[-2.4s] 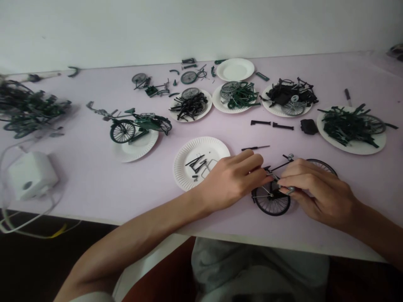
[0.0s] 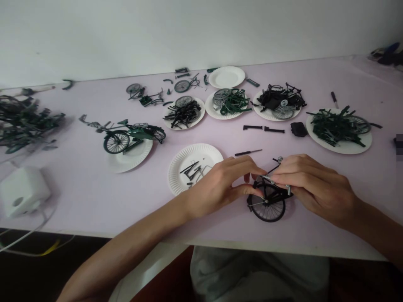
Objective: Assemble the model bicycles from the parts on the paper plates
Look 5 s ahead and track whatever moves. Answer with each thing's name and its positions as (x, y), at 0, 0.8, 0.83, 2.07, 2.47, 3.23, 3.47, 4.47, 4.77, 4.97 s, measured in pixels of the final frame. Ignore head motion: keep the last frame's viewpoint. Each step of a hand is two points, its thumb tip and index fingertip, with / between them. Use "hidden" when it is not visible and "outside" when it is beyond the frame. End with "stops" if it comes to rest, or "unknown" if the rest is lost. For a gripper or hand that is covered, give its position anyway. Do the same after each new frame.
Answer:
silver model handlebar with dark grips: (277, 184) (279, 189) (279, 189) (283, 198) (285, 199) (270, 195) (270, 200) (282, 174) (286, 172) (285, 166)
left hand: (264, 198)/(268, 178) (268, 200)/(269, 187) (268, 200)/(269, 187) (266, 206)/(276, 201) (277, 221)/(278, 191) (264, 202)/(260, 196) (261, 205)/(257, 192) (192, 188)/(200, 185) (234, 176)/(240, 176) (251, 167)/(254, 166)
right hand: (284, 182)/(273, 186) (283, 190)/(276, 194) (284, 190)/(276, 194) (282, 196)/(276, 195) (293, 199)/(277, 201) (286, 198)/(268, 201) (281, 201)/(269, 205) (287, 176)/(277, 179) (289, 172)/(278, 174) (286, 169)/(285, 173)

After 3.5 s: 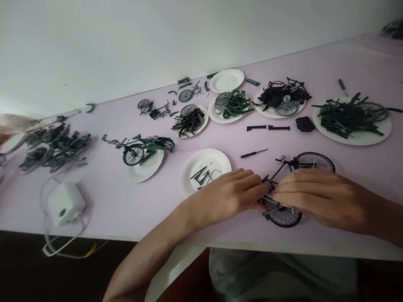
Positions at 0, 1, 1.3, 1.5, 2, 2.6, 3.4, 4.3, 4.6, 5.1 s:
silver model handlebar with dark grips: (278, 200) (289, 173) (292, 171) (291, 165) (280, 175) (276, 180) (275, 185) (282, 182) (284, 189) (282, 192)
left hand: (270, 207)/(266, 193) (202, 192)/(209, 189) (240, 179)/(246, 178) (256, 169)/(259, 168) (270, 184)/(273, 181) (274, 188)/(274, 177) (271, 189)/(274, 174) (277, 194)/(290, 179) (282, 200)/(290, 193) (278, 196)/(284, 195)
right hand: (290, 202)/(278, 205) (295, 175)/(284, 179) (297, 171)/(285, 174) (293, 168)/(291, 172) (284, 175)/(284, 180) (280, 179)/(283, 186) (281, 184)/(284, 195) (282, 181)/(287, 187) (286, 190)/(285, 182) (284, 193)/(279, 187)

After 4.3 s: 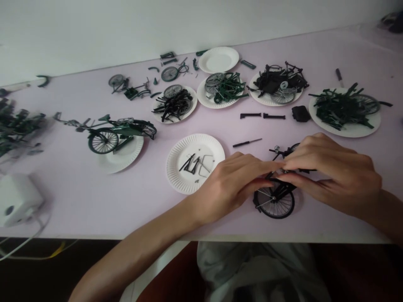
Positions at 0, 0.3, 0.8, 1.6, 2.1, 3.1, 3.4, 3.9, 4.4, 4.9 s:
silver model handlebar with dark grips: (278, 173) (281, 181) (278, 184) (280, 180) (282, 171) (287, 154) (288, 154) (284, 158) (277, 158) (276, 170)
bent silver wire part: (208, 161) (208, 161) (208, 161) (208, 161) (208, 161) (208, 161) (208, 161) (210, 148) (245, 167) (283, 171)
left hand: (272, 187)/(288, 170) (278, 193)/(287, 185) (274, 188)/(280, 187) (273, 183)/(279, 182) (278, 188)/(275, 195) (205, 154)/(204, 151) (201, 153)/(203, 158) (205, 144)/(214, 142) (245, 167)/(247, 173) (259, 175)/(262, 179)
right hand: (278, 172)/(284, 179) (282, 182)/(283, 173) (280, 185)/(276, 179) (276, 189)/(271, 170) (278, 190)/(275, 173) (290, 158)/(284, 151) (290, 158)/(285, 149) (286, 164)/(281, 159) (279, 166)/(268, 157) (271, 178)/(263, 164)

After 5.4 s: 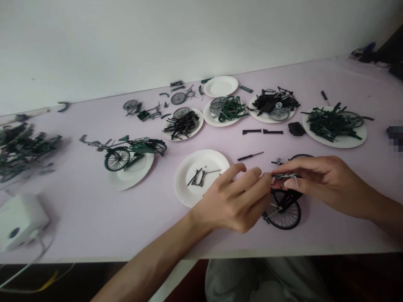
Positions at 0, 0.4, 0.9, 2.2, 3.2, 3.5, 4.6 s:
silver model handlebar with dark grips: (281, 179) (283, 178) (277, 182) (275, 173) (280, 176) (281, 180) (278, 182)
bent silver wire part: (290, 180) (293, 173) (284, 177) (277, 174) (282, 177) (282, 183) hidden
left hand: (266, 188)/(264, 193) (282, 203)/(278, 185) (279, 187)/(272, 183) (273, 180)/(263, 180) (277, 188)/(277, 184) (281, 199)/(278, 188) (273, 183)/(284, 180)
right hand: (280, 183)/(268, 174) (286, 173)/(276, 176) (279, 178)/(266, 179) (285, 171)/(286, 176) (288, 173)/(296, 179) (289, 176)/(296, 178) (281, 182)/(283, 182)

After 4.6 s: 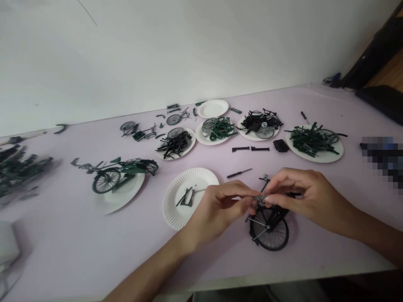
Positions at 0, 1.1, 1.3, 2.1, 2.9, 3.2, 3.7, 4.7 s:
silver model handlebar with dark grips: (261, 200) (165, 167) (151, 188) (170, 182) (221, 172) (219, 168) (223, 175) (227, 177)
left hand: (255, 201)/(265, 197) (160, 170)/(158, 172) (143, 190)/(143, 192) (164, 182)/(163, 183) (222, 173)/(223, 172) (220, 170)/(220, 169) (224, 177)/(225, 176) (226, 178)/(229, 177)
right hand: (264, 199)/(266, 198) (220, 182)/(215, 183) (198, 186)/(199, 190) (212, 186)/(206, 194) (249, 176)/(246, 177) (250, 176)/(249, 179) (253, 179)/(247, 185) (250, 179)/(244, 181)

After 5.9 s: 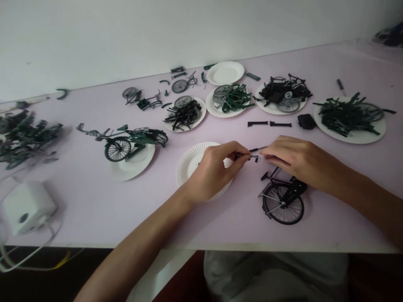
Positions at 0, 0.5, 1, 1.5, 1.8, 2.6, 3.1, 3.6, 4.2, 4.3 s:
silver model handlebar with dark grips: (251, 157) (253, 159) (261, 160) (263, 164) (264, 166) (262, 169) stops
left hand: (249, 158)/(252, 158) (252, 159)/(252, 159) (260, 157)/(256, 161) (262, 163)/(262, 166) (268, 166)/(256, 163) (263, 167)/(260, 166) (262, 166)/(257, 163) (262, 166)/(248, 159) (262, 161)/(249, 158) (262, 161)/(249, 158)
right hand: (271, 159)/(259, 160) (274, 158)/(264, 164) (269, 158)/(266, 163) (264, 158)/(268, 157) (263, 161)/(269, 158) (264, 163)/(266, 161) (262, 164)/(267, 158) stops

